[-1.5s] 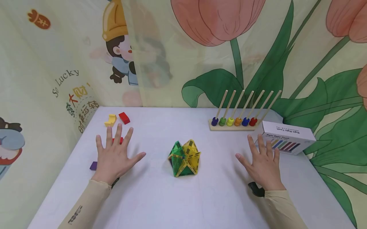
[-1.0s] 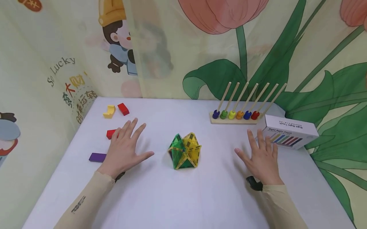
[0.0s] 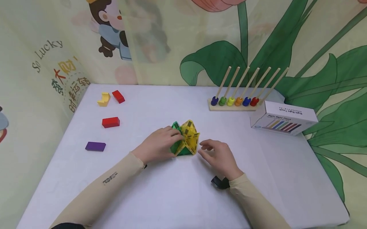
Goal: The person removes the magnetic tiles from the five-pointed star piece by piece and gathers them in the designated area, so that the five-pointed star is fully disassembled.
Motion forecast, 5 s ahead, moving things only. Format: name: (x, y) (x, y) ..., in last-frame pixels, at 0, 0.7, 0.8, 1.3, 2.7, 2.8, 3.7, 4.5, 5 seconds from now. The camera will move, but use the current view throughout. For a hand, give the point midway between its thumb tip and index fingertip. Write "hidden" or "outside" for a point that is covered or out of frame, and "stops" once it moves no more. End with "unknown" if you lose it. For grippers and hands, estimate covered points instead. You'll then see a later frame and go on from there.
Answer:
yellow triangle tile: (192, 143) (192, 141) (192, 141) (191, 141) (226, 134) stops
right hand: (199, 150) (188, 151) (188, 150) (191, 151) (231, 138) (231, 137) (191, 154) (180, 148) (182, 156)

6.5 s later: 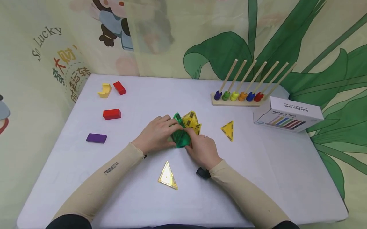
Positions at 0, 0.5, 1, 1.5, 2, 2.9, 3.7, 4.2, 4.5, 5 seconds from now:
magnetic tile star assembly: (186, 126) (187, 126) (187, 126) (186, 127) (187, 127) (186, 131) (186, 131) (183, 128) (179, 125) (176, 121)
teal triangle tile: (183, 140) (184, 142) (185, 146) (200, 165) (205, 167) stops
left hand: (178, 137) (178, 138) (178, 138) (177, 137) (179, 137) (175, 135) (175, 131) (171, 134) (169, 134) (172, 132)
right hand: (184, 138) (185, 139) (186, 145) (200, 161) (201, 155) (184, 142) (184, 143) (183, 137) (179, 133) (181, 130)

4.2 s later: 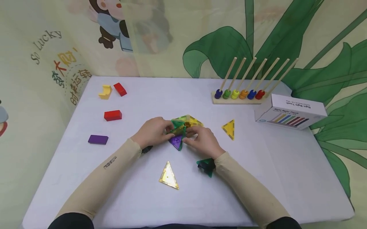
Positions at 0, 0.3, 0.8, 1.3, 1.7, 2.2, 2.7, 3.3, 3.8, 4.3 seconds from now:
magnetic tile star assembly: (183, 128) (180, 125) (176, 121) (176, 120) stops
green triangle tile: hidden (177, 127) (179, 125) (189, 131) (202, 134) (201, 129) stops
right hand: (183, 136) (180, 133) (181, 130) (190, 131) (204, 134) (206, 128) (186, 127) (176, 125) stops

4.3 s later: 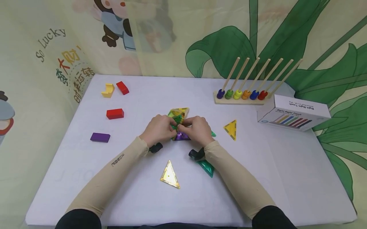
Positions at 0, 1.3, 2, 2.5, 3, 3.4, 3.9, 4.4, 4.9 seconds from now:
magnetic tile star assembly: (178, 117) (174, 119) (174, 119) (174, 119) (174, 119) (176, 120) (170, 119) stops
yellow triangle tile: (176, 129) (186, 139) (191, 143) (186, 152) stops
purple triangle tile: (182, 137) (175, 147) (165, 146) (144, 151) (138, 157) stops
green triangle tile: hidden hidden hidden hidden hidden hidden (174, 123) (179, 123) (187, 114)
left hand: (174, 130) (176, 138) (165, 141) (145, 145) (152, 133) (169, 122) (167, 129) stops
right hand: (179, 126) (190, 137) (192, 139) (185, 148) (188, 143) (185, 134) (175, 128) (180, 127) (190, 115)

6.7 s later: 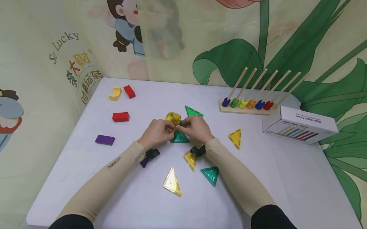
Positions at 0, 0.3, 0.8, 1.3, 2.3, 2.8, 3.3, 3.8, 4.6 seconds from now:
magnetic tile star assembly: (173, 120) (173, 120) (174, 120) (174, 120) (173, 123) (173, 123) (174, 123) (169, 125) (167, 126)
green triangle tile: (179, 128) (179, 128) (182, 129) (183, 133) (190, 134) (186, 135) (192, 133) stops
teal triangle tile: (180, 138) (180, 138) (183, 139) (182, 142) (150, 134) (146, 135) hidden hidden hidden
yellow triangle tile: hidden hidden hidden hidden hidden hidden hidden (174, 126) (187, 126)
lime green triangle tile: hidden hidden hidden hidden (169, 130) (169, 130) (170, 131) (170, 136) (174, 139)
left hand: (173, 133) (173, 133) (172, 131) (172, 129) (148, 129) (149, 128) (170, 121) (165, 131) (165, 132)
right hand: (177, 127) (178, 128) (180, 128) (185, 131) (192, 129) (187, 127) (192, 125) (174, 130) (187, 125)

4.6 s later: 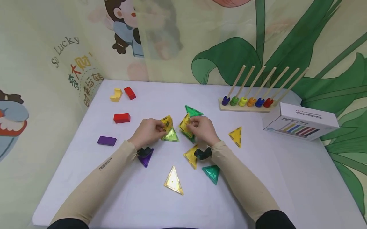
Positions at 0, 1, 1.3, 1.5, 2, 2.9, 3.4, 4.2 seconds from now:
yellow triangle tile: (185, 125) (217, 121) stops
yellow triangle tile: hidden hidden (168, 134) (169, 133) (169, 133) (174, 135) (176, 134) (191, 139)
lime green triangle tile: (171, 136) (171, 136) (171, 136) (171, 136) (171, 136) (177, 143) (177, 146) (170, 154)
left hand: (165, 132) (166, 135) (165, 133) (166, 132) (167, 132) (167, 130) (167, 128) (168, 151)
right hand: (187, 124) (221, 120) (198, 122) (177, 126) (170, 127) (177, 135) (178, 134) (195, 137)

